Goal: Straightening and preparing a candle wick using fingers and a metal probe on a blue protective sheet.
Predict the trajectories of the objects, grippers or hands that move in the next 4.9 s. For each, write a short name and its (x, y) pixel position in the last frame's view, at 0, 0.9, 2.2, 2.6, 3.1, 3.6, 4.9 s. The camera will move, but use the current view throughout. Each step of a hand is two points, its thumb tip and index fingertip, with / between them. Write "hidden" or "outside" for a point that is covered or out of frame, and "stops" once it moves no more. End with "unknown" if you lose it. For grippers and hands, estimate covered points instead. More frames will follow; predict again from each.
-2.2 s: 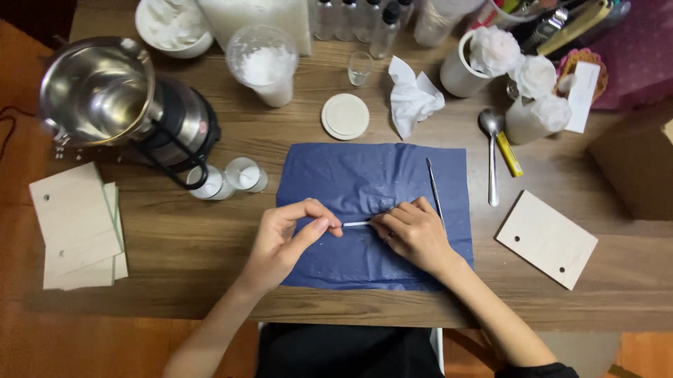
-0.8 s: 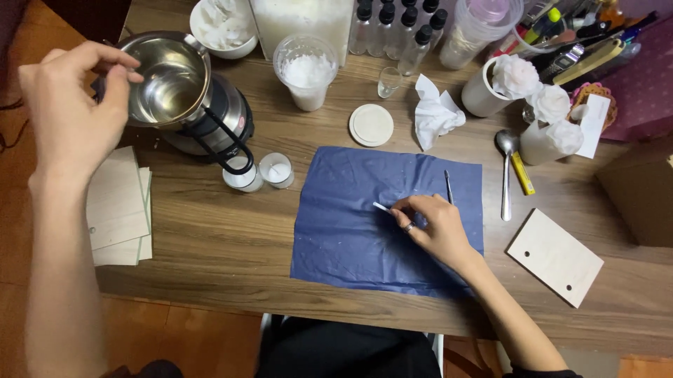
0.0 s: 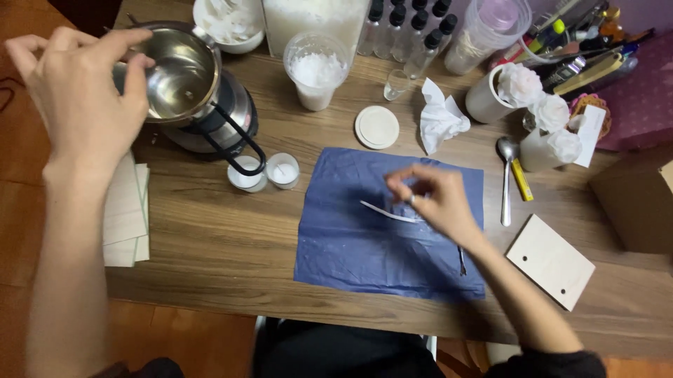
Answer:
white wax-coated candle wick: (393, 216) (393, 216) (398, 203) (402, 211) (404, 210) (407, 213) (404, 222)
left hand: (144, 51)/(145, 30) (103, 79)/(130, 138) (392, 201)/(389, 202) (393, 212)/(392, 210) (392, 209)/(391, 208) (397, 214)/(397, 213) (401, 223)/(407, 222)
right hand: (389, 187)/(388, 186) (209, 52)/(229, 55) (403, 208)/(404, 203) (420, 214)/(413, 213) (423, 211)/(419, 211) (430, 213)/(420, 212) (422, 221)/(414, 219)

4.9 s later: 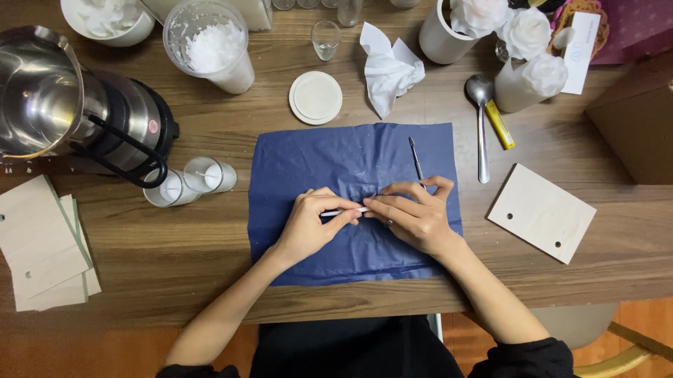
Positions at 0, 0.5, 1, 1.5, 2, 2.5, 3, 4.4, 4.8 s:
white wax-coated candle wick: (355, 210) (356, 207) (359, 209) (357, 206) (355, 202) (364, 202) (366, 195) (373, 197) (374, 199)
left hand: (355, 210)/(363, 208) (357, 209)/(362, 199) (356, 208)/(361, 205) (354, 207)/(362, 203) (350, 207)/(351, 190) (378, 273)/(356, 206) (375, 272)/(354, 194) (386, 263)/(376, 197) (385, 259)/(375, 200)
right hand: (376, 206)/(367, 205) (375, 203)/(370, 202) (378, 206)/(364, 207) (375, 202)/(368, 202) (371, 203)/(365, 199) (362, 268)/(373, 206) (366, 254)/(374, 191) (378, 244)/(387, 188) (381, 239)/(386, 189)

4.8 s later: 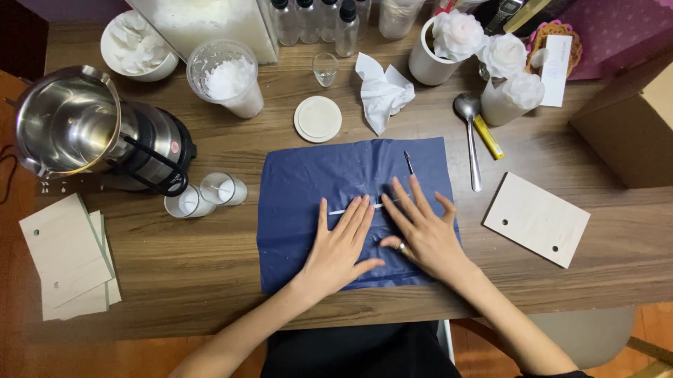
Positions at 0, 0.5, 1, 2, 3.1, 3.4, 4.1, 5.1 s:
white wax-coated candle wick: (371, 206) (375, 206) (381, 203) (384, 206) (383, 208) (384, 210) (370, 206) (373, 210)
left hand: (385, 264)/(373, 207) (377, 207)/(375, 204) (380, 205)/(381, 203) (383, 210)/(388, 207) (380, 210)/(386, 210) (382, 209)/(385, 209) (348, 210)/(352, 207) (357, 213)/(355, 208)
right hand: (379, 244)/(383, 196) (386, 203)/(389, 205) (395, 200)/(391, 204) (401, 204)/(393, 209) (392, 206)/(394, 210) (392, 209)/(395, 214) (383, 205)/(385, 199) (420, 183)/(429, 191)

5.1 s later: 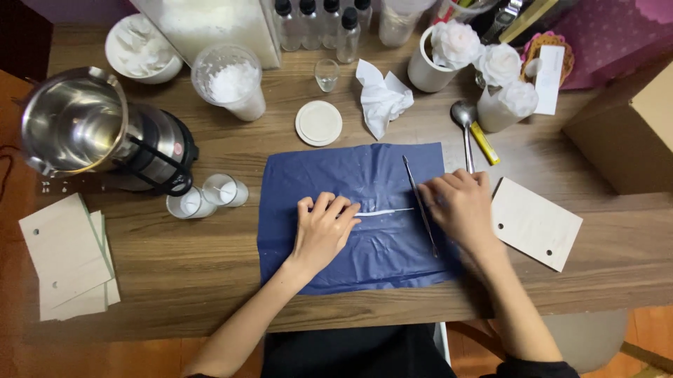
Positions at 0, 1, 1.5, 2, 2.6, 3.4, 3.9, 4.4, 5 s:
white wax-coated candle wick: (373, 213) (366, 217) (351, 217) (351, 217) (352, 216) (355, 215) (357, 215) (358, 212) (355, 208)
thin metal probe: (421, 206) (366, 117) (371, 119) stops
left hand: (357, 216)/(356, 211) (345, 219)/(339, 216) (340, 219)/(338, 218) (344, 218)/(345, 218) (348, 217)/(349, 214) (345, 213)/(347, 215) (345, 213)/(347, 215) (342, 213)/(345, 213) (333, 209)/(336, 210)
right hand: (419, 188)/(428, 195) (369, 126)/(368, 115) (356, 226)/(355, 214) (359, 214)/(360, 216) (359, 213)/(359, 213) (362, 213)/(364, 212) (364, 214)/(369, 212) (378, 206)/(374, 207) (375, 204)/(377, 205)

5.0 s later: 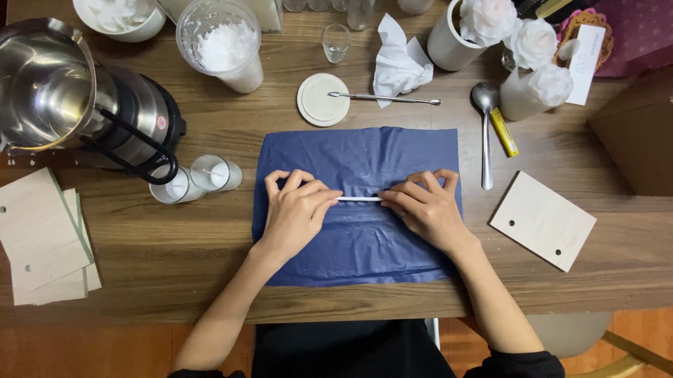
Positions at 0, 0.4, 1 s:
left hand: (336, 198)/(339, 199) (333, 200)/(337, 194) (329, 210)/(328, 211)
right hand: (383, 196)/(385, 197) (387, 195)/(389, 193) (380, 209)/(384, 207)

